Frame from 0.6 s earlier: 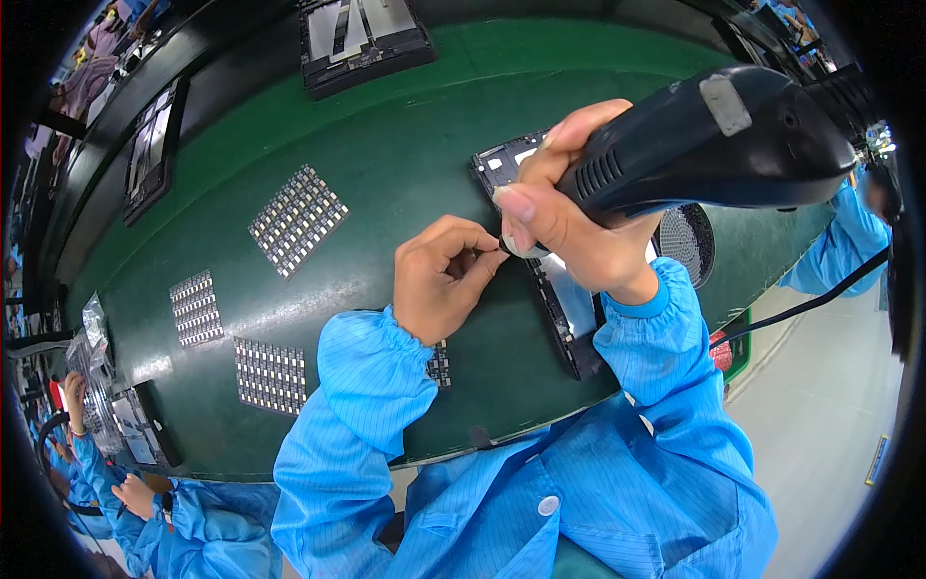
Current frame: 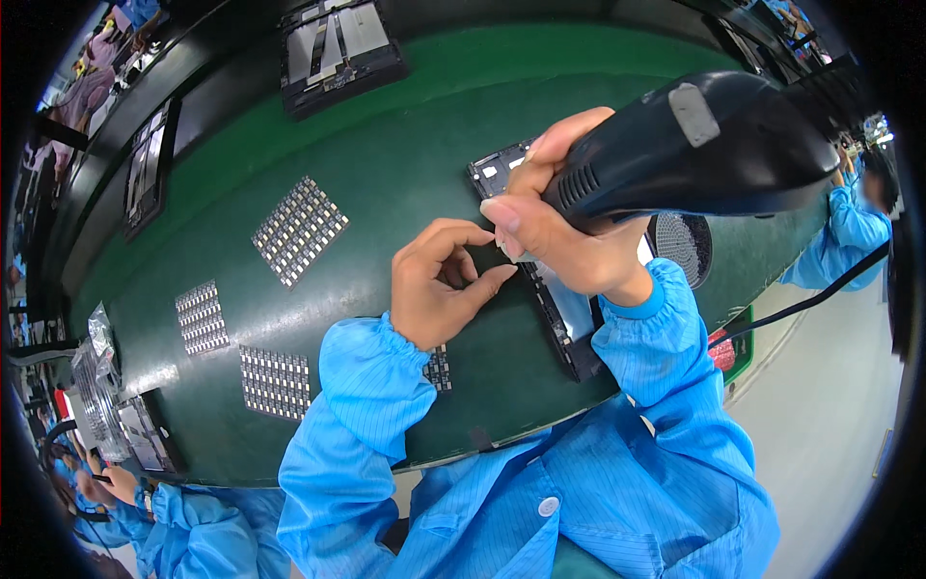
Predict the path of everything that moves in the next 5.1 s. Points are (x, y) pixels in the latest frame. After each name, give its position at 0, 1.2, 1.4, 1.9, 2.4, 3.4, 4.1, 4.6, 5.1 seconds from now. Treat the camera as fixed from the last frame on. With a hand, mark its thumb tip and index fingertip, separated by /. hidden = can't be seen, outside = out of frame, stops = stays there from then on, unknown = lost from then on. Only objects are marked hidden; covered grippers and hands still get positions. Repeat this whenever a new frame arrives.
black electric screwdriver: (680, 152) (706, 219) (693, 212) (707, 182) (762, 183) (745, 176) (768, 199) (757, 196) (755, 186)
black tablet frame with silver panels: (340, 52) (340, 52) (307, 61) (290, 40) (571, 234) (556, 238) stops
left hand: (500, 268)/(488, 247) (359, 152)/(358, 107) (263, 148)/(277, 93) (198, 95)/(209, 56) (550, 366)/(563, 314) (486, 375)/(485, 350) (427, 134)/(421, 114) (406, 132)/(402, 116) (399, 237)/(395, 220)
right hand: (496, 208)/(540, 148) (640, 227)/(661, 217) (635, 225)/(655, 210) (667, 191)/(682, 168) (705, 163)/(719, 157) (694, 165)/(708, 155) (703, 175)/(728, 164) (687, 178)/(714, 163) (689, 174)/(714, 161)

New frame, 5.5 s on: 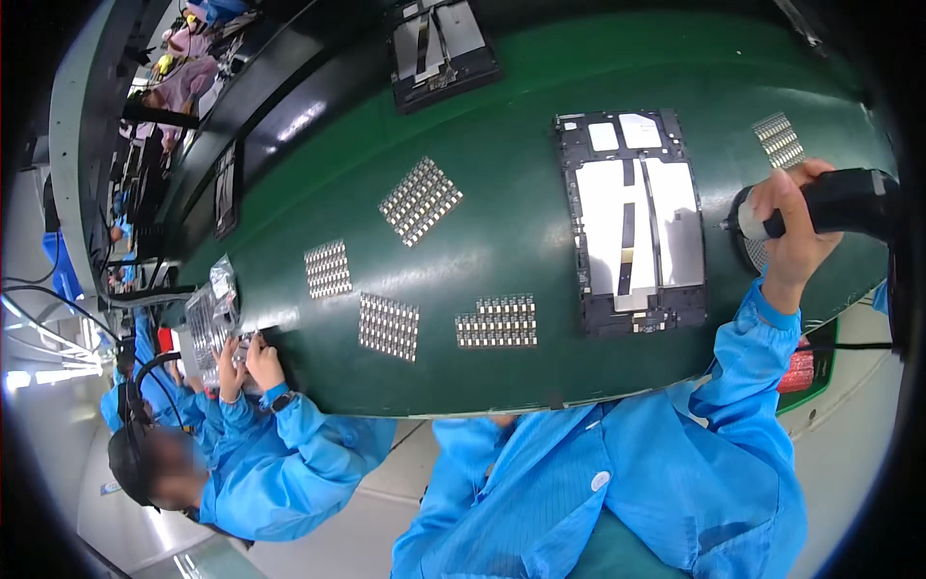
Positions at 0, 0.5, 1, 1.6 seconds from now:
black electric screwdriver: (822, 206) (838, 197) (860, 192) (862, 176)
left hand: (504, 404)/(505, 393) (482, 321)/(466, 297) (470, 309)/(461, 301) (581, 125)/(568, 125)
right hand: (778, 180)/(800, 156) (780, 165)/(805, 151) (801, 153)/(821, 146) (799, 144)/(815, 133)

